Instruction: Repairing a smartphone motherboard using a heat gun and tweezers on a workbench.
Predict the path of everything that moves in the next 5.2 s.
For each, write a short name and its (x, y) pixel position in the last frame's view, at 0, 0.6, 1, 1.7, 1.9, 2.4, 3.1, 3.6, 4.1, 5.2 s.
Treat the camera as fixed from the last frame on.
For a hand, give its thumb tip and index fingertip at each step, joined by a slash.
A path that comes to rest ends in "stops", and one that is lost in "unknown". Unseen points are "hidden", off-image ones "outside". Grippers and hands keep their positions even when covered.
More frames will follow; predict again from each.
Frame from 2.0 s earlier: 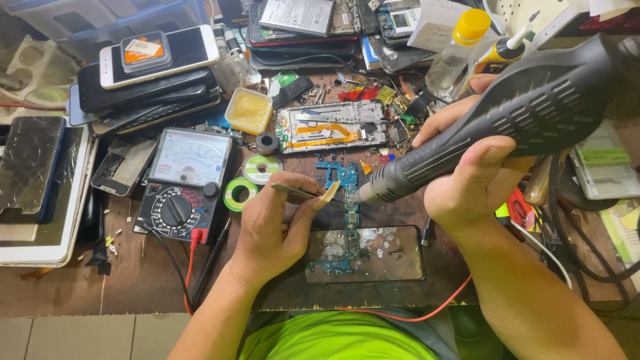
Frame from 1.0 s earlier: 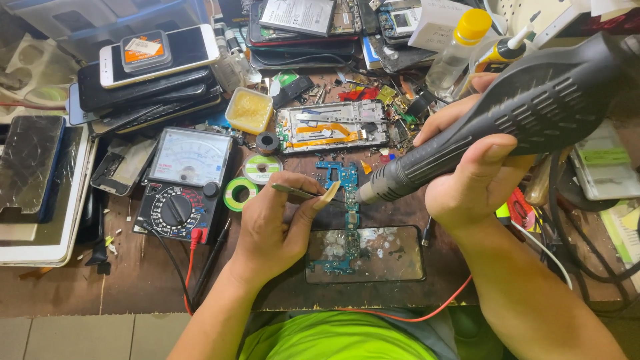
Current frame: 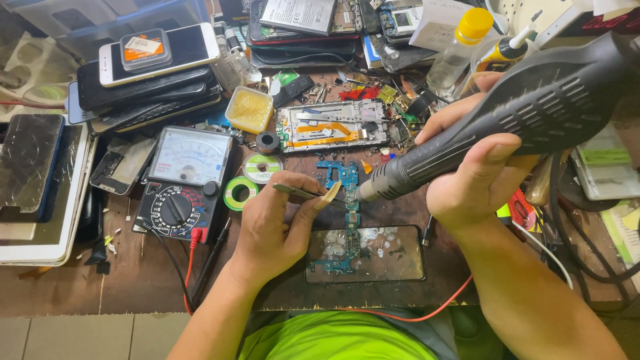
right hand: (508, 140)/(463, 111) (509, 142)/(472, 106) (512, 140)/(461, 115) (513, 140)/(454, 126) (516, 138)/(451, 129) (506, 139)/(452, 127) (509, 142)/(452, 122) (511, 143)/(455, 124) (506, 141)/(456, 117) (508, 142)/(451, 122)

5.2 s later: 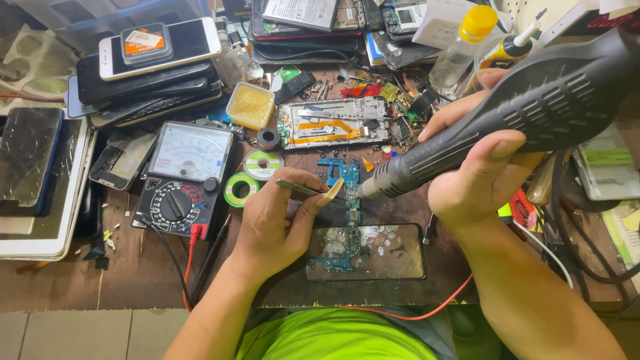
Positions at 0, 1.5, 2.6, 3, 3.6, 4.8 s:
right hand: (514, 139)/(455, 119) (519, 134)/(453, 125) (517, 135)/(446, 134) (523, 141)/(447, 137) (522, 135)/(450, 132) (518, 143)/(445, 139)

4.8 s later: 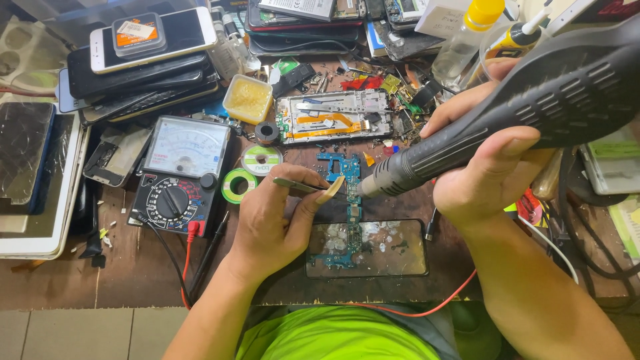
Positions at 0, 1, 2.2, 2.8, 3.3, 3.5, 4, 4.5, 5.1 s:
left hand: (320, 192)/(313, 181) (320, 192)/(313, 181) (319, 191)/(312, 180) (320, 192)/(314, 182) (321, 193)/(313, 182) (319, 192)/(312, 181) (320, 192)/(313, 181) (312, 186)/(310, 178) (310, 181)/(308, 174)
right hand: (531, 136)/(450, 133) (528, 131)/(453, 127) (529, 129)/(452, 129) (524, 128)/(466, 109) (526, 130)/(452, 129) (531, 134)/(453, 129) (522, 132)/(490, 90) (538, 135)/(476, 103) (530, 126)/(456, 118)

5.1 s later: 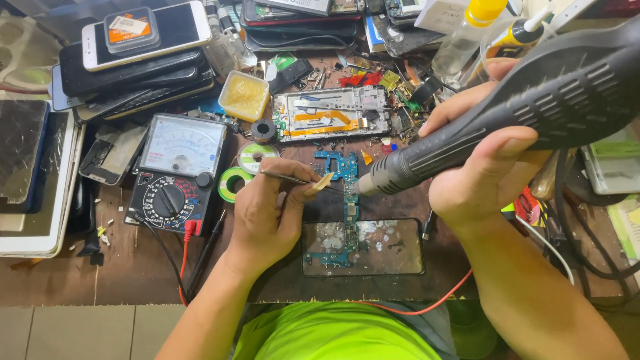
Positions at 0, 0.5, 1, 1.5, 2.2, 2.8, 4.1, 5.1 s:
right hand: (525, 137)/(453, 121) (523, 134)/(440, 141) (540, 136)/(457, 126) (525, 141)/(473, 105) (524, 138)/(445, 137) (521, 145)/(451, 129) (524, 141)/(473, 103) (534, 138)/(448, 135)

